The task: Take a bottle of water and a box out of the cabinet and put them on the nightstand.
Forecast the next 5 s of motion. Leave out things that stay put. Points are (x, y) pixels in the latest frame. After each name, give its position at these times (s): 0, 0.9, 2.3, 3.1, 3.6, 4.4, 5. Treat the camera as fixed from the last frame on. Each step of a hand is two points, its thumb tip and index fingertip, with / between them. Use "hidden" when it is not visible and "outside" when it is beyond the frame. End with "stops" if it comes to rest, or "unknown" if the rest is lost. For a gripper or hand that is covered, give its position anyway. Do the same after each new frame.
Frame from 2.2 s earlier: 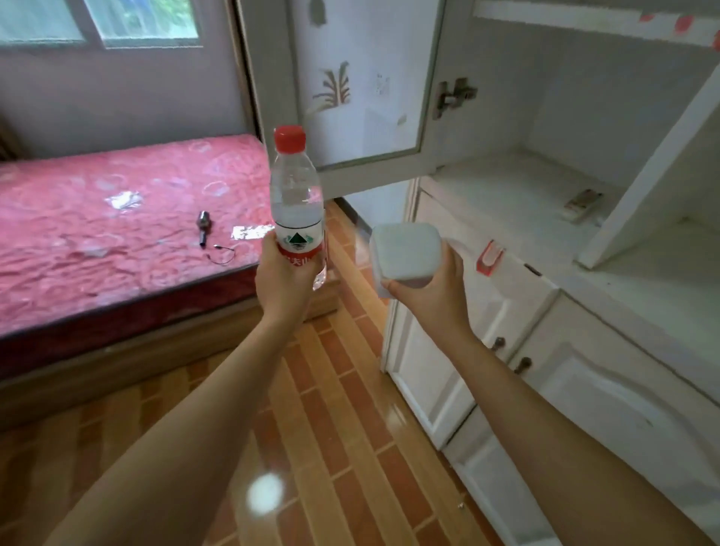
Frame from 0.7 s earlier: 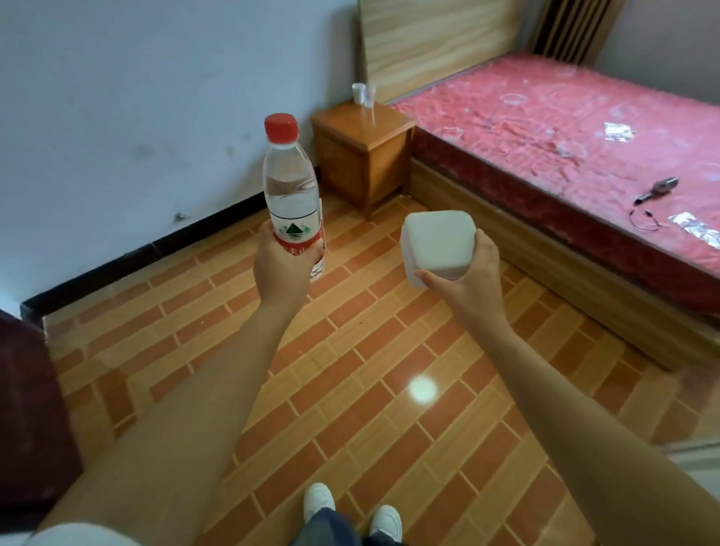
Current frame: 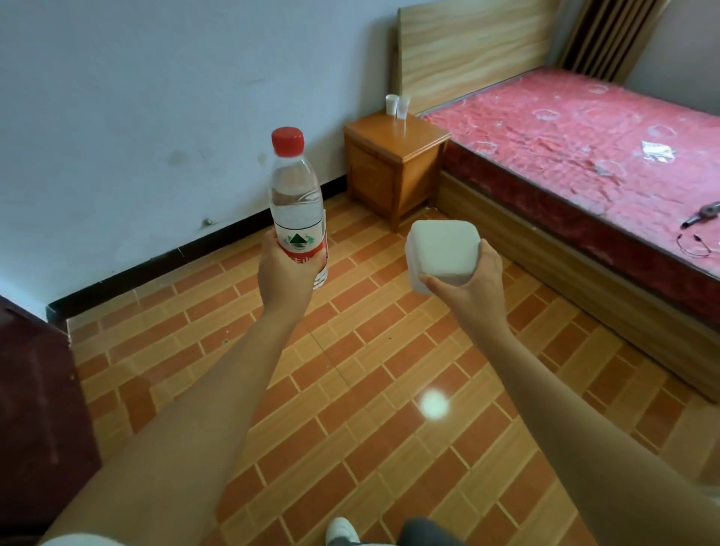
clear water bottle with red cap: (297, 208) (310, 107) (333, 41) (378, 27) (390, 44) (381, 87) (379, 92)
white rounded square box: (442, 252) (399, 134) (380, 50) (406, 40) (414, 51) (397, 100) (391, 110)
left hand: (326, 248)/(287, 228) (329, 130)/(303, 122) (341, 54)/(328, 48) (381, 43)/(376, 36) (391, 57)/(388, 52) (384, 96)/(380, 92) (382, 102)/(379, 96)
right hand: (421, 275)/(474, 233) (387, 149)/(420, 122) (372, 61)/(397, 48) (399, 50)/(423, 44) (406, 61)/(429, 57) (388, 107)/(408, 105) (383, 116)/(402, 114)

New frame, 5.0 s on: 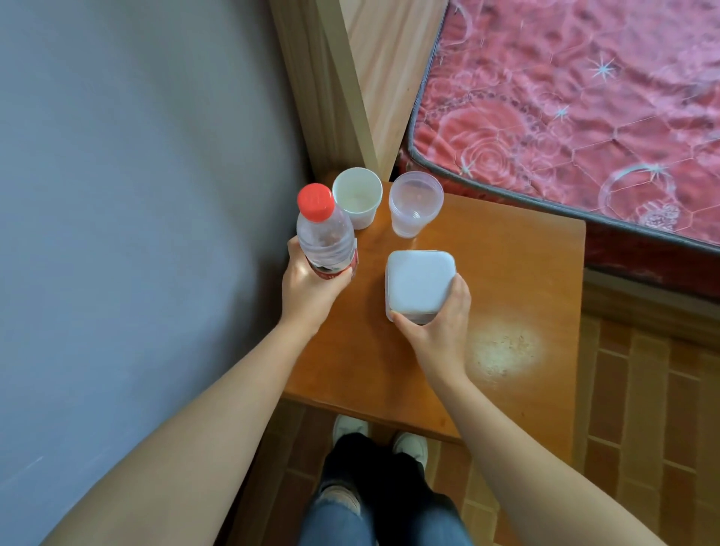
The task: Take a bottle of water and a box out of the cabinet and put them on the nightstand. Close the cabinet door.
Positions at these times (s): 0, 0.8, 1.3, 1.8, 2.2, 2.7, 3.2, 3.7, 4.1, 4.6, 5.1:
white rounded square box: (420, 285) (404, 270) (403, 271) (412, 282) (412, 282) hidden hidden hidden hidden hidden hidden
left hand: (358, 262)/(323, 231) (355, 260)/(326, 231) (352, 266)/(327, 237) (406, 290)/(394, 255) outside unknown
right hand: (390, 309)/(451, 268) (385, 299)/(440, 262) (401, 308)/(438, 265) (560, 283)/(599, 216) unknown

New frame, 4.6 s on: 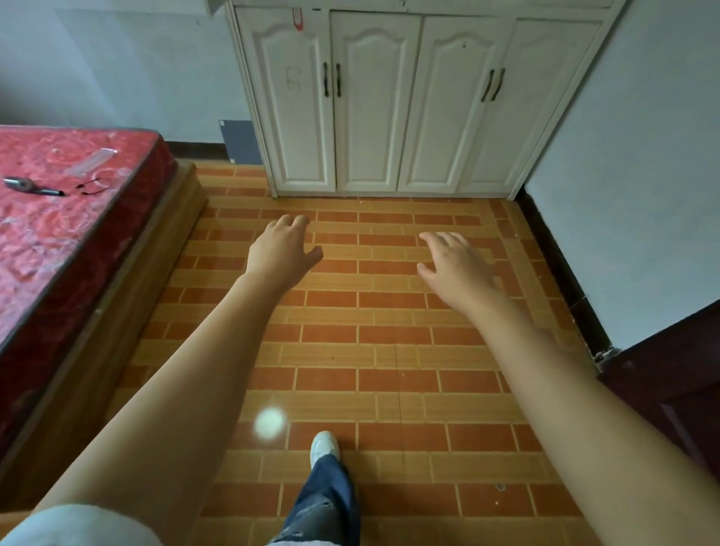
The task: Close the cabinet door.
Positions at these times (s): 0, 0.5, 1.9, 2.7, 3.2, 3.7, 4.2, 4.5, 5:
white cabinet door with glass panel: (214, 7) (214, 7) (214, 7) (214, 7) (214, 7) (214, 7) (214, 7) outside outside
left hand: (321, 244)/(305, 214) (310, 154)/(296, 132) (322, 46)/(315, 35) (314, 20)/(303, 11) (299, 3)/outside outside outside outside outside
right hand: (417, 262)/(421, 232) (378, 163)/(384, 141) (362, 39)/(361, 30) (344, 17)/(336, 9) outside outside outside outside outside

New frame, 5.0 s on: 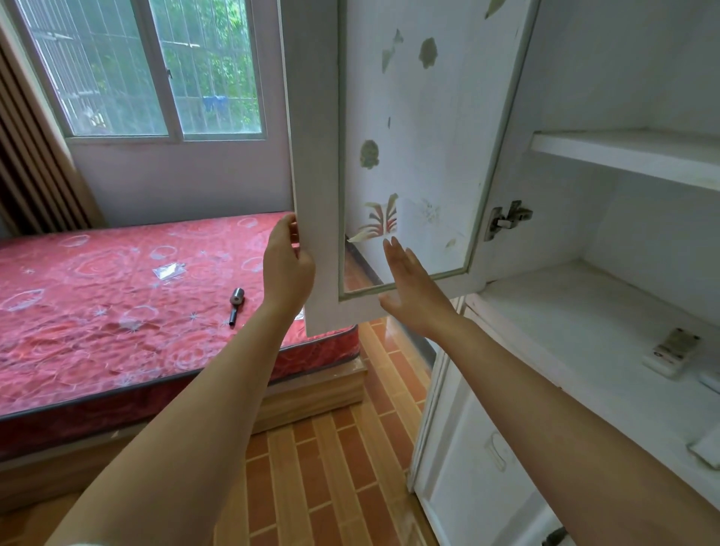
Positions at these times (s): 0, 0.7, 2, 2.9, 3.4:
white cabinet door with glass panel: (419, 124) (437, 136) (596, 166) (645, 165) (650, 157)
left hand: (302, 244)/(305, 219) (316, 282)/(330, 246) (538, 358)/(605, 311) (704, 375)/outside outside
right hand: (385, 292)/(387, 234) (387, 324)/(400, 261) (600, 437)/(603, 352) outside outside

